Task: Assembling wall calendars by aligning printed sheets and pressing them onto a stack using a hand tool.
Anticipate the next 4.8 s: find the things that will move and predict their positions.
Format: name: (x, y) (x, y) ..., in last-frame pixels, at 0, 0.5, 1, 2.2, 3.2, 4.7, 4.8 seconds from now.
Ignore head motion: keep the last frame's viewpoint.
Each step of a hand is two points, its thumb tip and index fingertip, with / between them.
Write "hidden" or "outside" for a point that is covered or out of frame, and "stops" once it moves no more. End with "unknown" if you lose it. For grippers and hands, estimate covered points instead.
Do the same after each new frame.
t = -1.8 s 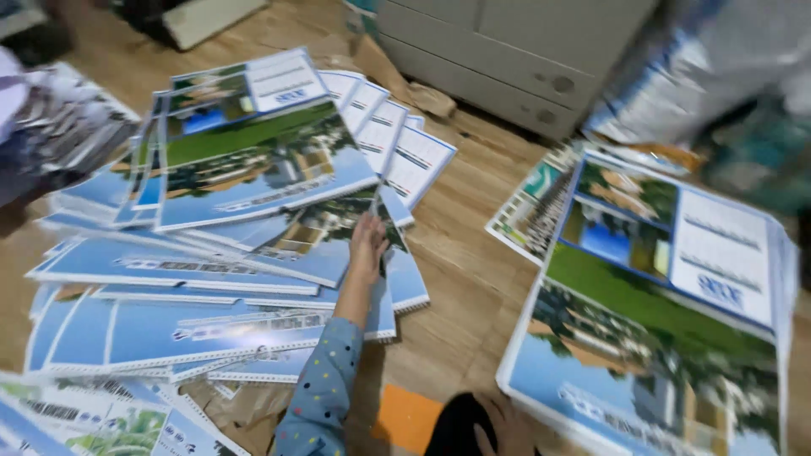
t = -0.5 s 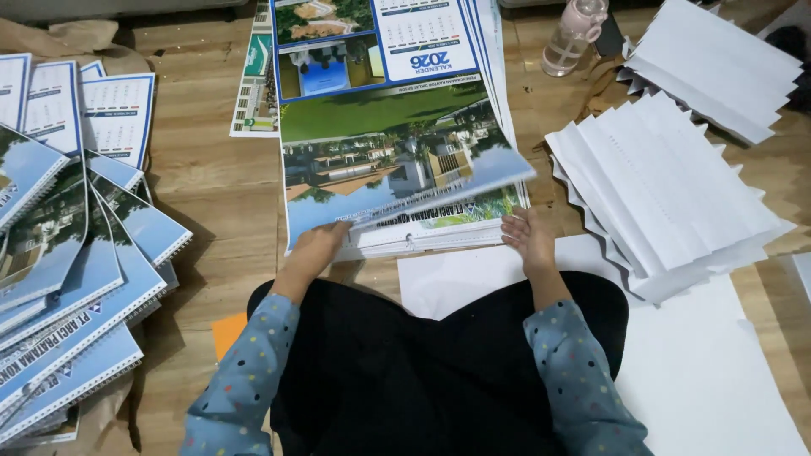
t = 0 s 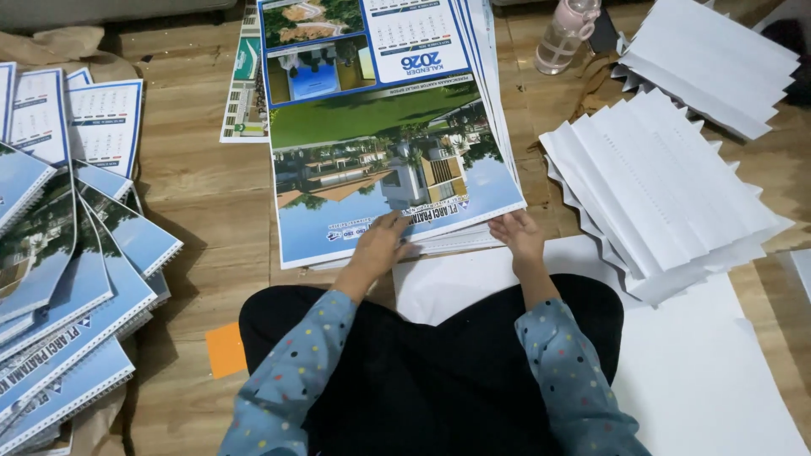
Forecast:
2026 wall calendar sheet set: (387, 114) (384, 116) (386, 112) (386, 115) (384, 112) (382, 138) (381, 138)
left hand: (410, 245)/(409, 219) (453, 226)/(456, 199) (473, 221)/(469, 194) (467, 193)/(470, 193) (478, 204)/(476, 190) (471, 305)/(478, 295) (444, 304)/(446, 292)
right hand: (507, 214)/(504, 210) (499, 205)/(497, 199) (499, 209)/(500, 206) (500, 214)/(502, 206) (485, 203)/(482, 197) (505, 218)/(509, 210) (502, 225)/(508, 223)

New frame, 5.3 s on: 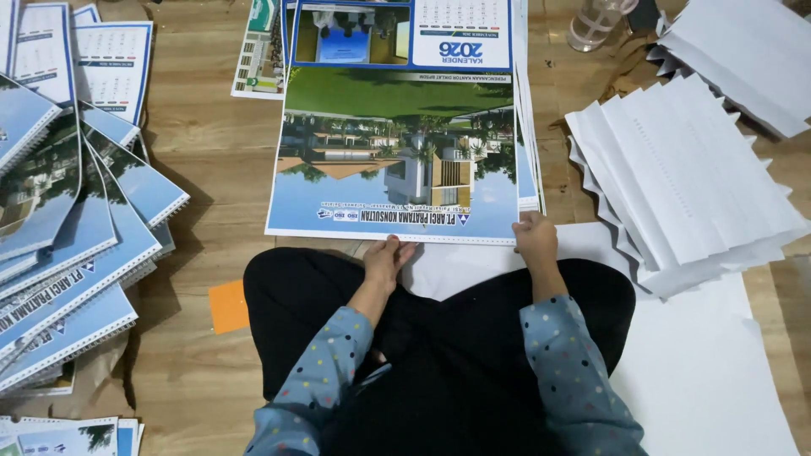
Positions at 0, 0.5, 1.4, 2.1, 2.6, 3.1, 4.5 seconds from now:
2026 wall calendar sheet set: (399, 86) (397, 97) (424, 101) (446, 25) (432, 23) (408, 65) (412, 67)
left hand: (395, 240)/(397, 240) (283, 231)/(297, 240) (311, 156)/(307, 140) (260, 99)/(220, 81) (294, 152)/(261, 142) (299, 158)/(285, 152) (371, 235)/(363, 208)
right hand: (516, 227)/(521, 218) (515, 216)/(522, 200) (538, 128)/(542, 124) (593, 113)/(619, 82) (536, 183)/(572, 155) (519, 190)/(534, 172) (694, 173)/(693, 177)

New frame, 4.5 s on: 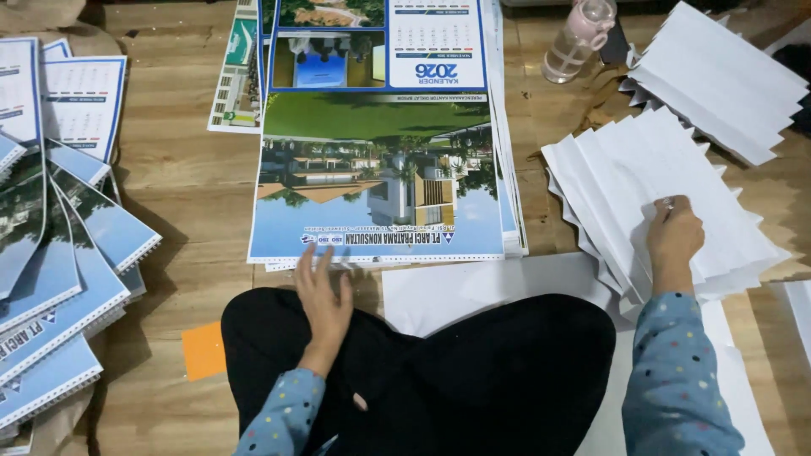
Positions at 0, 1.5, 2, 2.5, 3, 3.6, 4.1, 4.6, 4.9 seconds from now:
2026 wall calendar sheet set: (380, 108) (371, 121) stops
white wire binding coil: (659, 196) (439, 271) (441, 268) stops
left hand: (343, 276)/(333, 248) (408, 274)/(400, 272) (410, 263)/(398, 269) stops
right hand: (662, 205)/(661, 208) (451, 268)/(447, 268) stops

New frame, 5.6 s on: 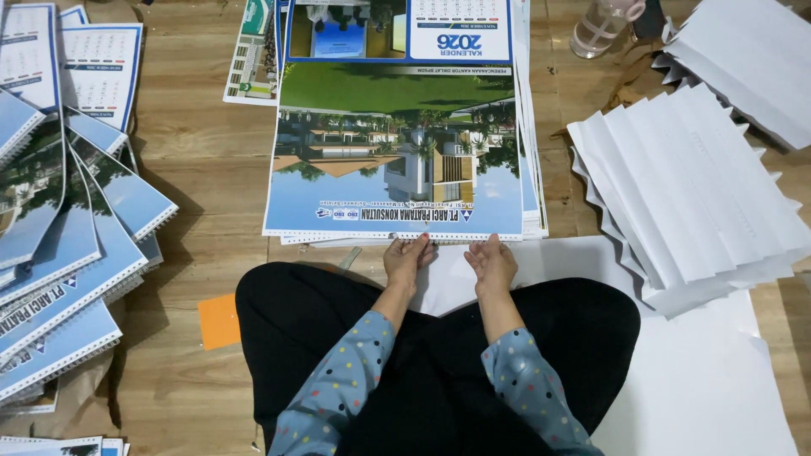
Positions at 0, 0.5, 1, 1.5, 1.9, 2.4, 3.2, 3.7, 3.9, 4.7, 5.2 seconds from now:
2026 wall calendar sheet set: (397, 82) (397, 80) (395, 81) (397, 84) (398, 81) (432, 83) (435, 78) (432, 79) (424, 82) (420, 86) (419, 87)
white wire binding coil: (461, 237) (461, 237) (461, 239) (461, 240) (462, 237) (520, 214) (522, 226) stops
white wire binding coil: hidden hidden hidden hidden hidden hidden (712, 199) (690, 166) (522, 214) (435, 266) (422, 262)
left hand: (429, 235)/(419, 242) (421, 237)/(410, 237) (421, 237)/(414, 243) (410, 235)/(411, 245) (413, 237)/(409, 247) (373, 242)/(376, 242) (363, 241)/(365, 246) (363, 244)/(364, 252) (362, 244)/(365, 249) (355, 245)/(356, 253) (381, 266)/(382, 255)
right hand: (494, 236)/(492, 242) (492, 238)/(504, 246) (489, 237)/(492, 243) (507, 239)/(500, 242) (502, 235)/(500, 246) (556, 205)/(561, 209) (685, 205)/(714, 204) (691, 173)/(689, 163) (530, 218)/(523, 206) (443, 270)/(440, 260) (438, 266)/(427, 257)

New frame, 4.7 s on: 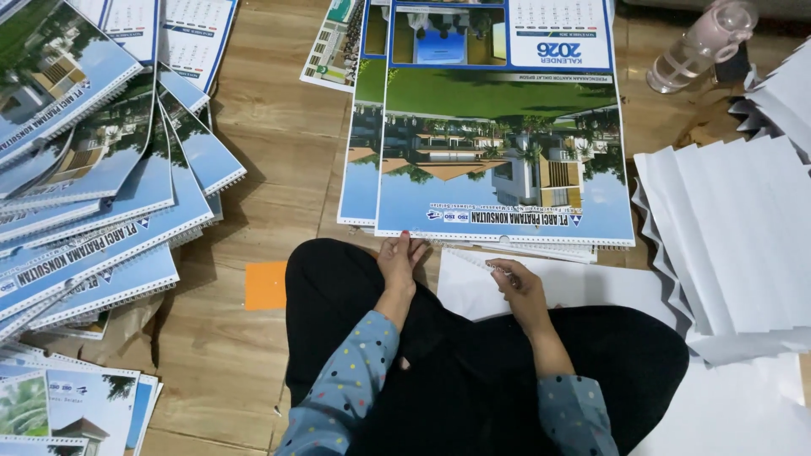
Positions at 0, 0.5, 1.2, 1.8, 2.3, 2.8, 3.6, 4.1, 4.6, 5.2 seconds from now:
white wire binding coil: (484, 265) (471, 259) (462, 257) (434, 257) (440, 242) stops
left hand: (406, 232)/(404, 240) (432, 255)/(432, 246) (462, 270)/(448, 254) (430, 255)/(431, 260) (421, 238)/(422, 242) (422, 238)/(423, 241) (420, 236)/(417, 243) (422, 235)/(417, 243) (407, 234)/(410, 241) (395, 239)/(391, 240)
right hand: (493, 269)/(490, 260) (487, 265)/(479, 254) (464, 262)/(463, 260) (470, 251)/(463, 256) (461, 235)/(456, 245) (462, 234)/(456, 245) (462, 236)/(455, 247) (469, 237)/(462, 248) (477, 240)/(478, 248) (485, 240)/(487, 245)

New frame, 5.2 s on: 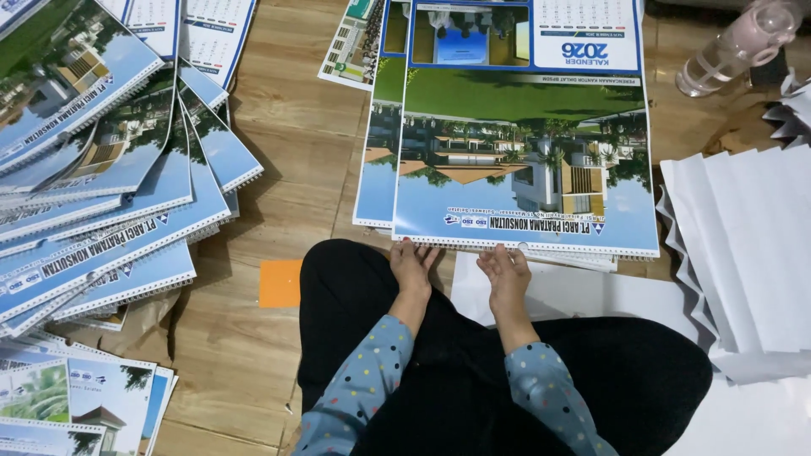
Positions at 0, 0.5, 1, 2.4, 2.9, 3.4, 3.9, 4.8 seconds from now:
2026 wall calendar sheet set: (525, 89) (529, 90) (532, 89) (537, 94) (517, 109) (502, 120) (461, 142) outside
white wire binding coil: (593, 252) (593, 252) (593, 252) (606, 261) (574, 271) (551, 276) (487, 293) (100, 235)
white wire binding coil: (455, 243) (462, 246) (467, 247) (462, 250) (424, 249) (412, 237) (346, 241) outside
left hand: (408, 239)/(404, 239) (421, 239)/(417, 246) (423, 242)/(420, 250) (415, 239)/(417, 237) (443, 227)/(421, 239) (449, 236)/(441, 248) (384, 244)/(370, 242) (24, 260)/(26, 263)
right hand: (501, 243)/(502, 248) (513, 240)/(513, 251) (519, 243)/(517, 251) (526, 247)/(522, 258) (557, 261)/(561, 271) (561, 264)/(560, 269) (551, 279)/(554, 265) (214, 193)/(226, 164)

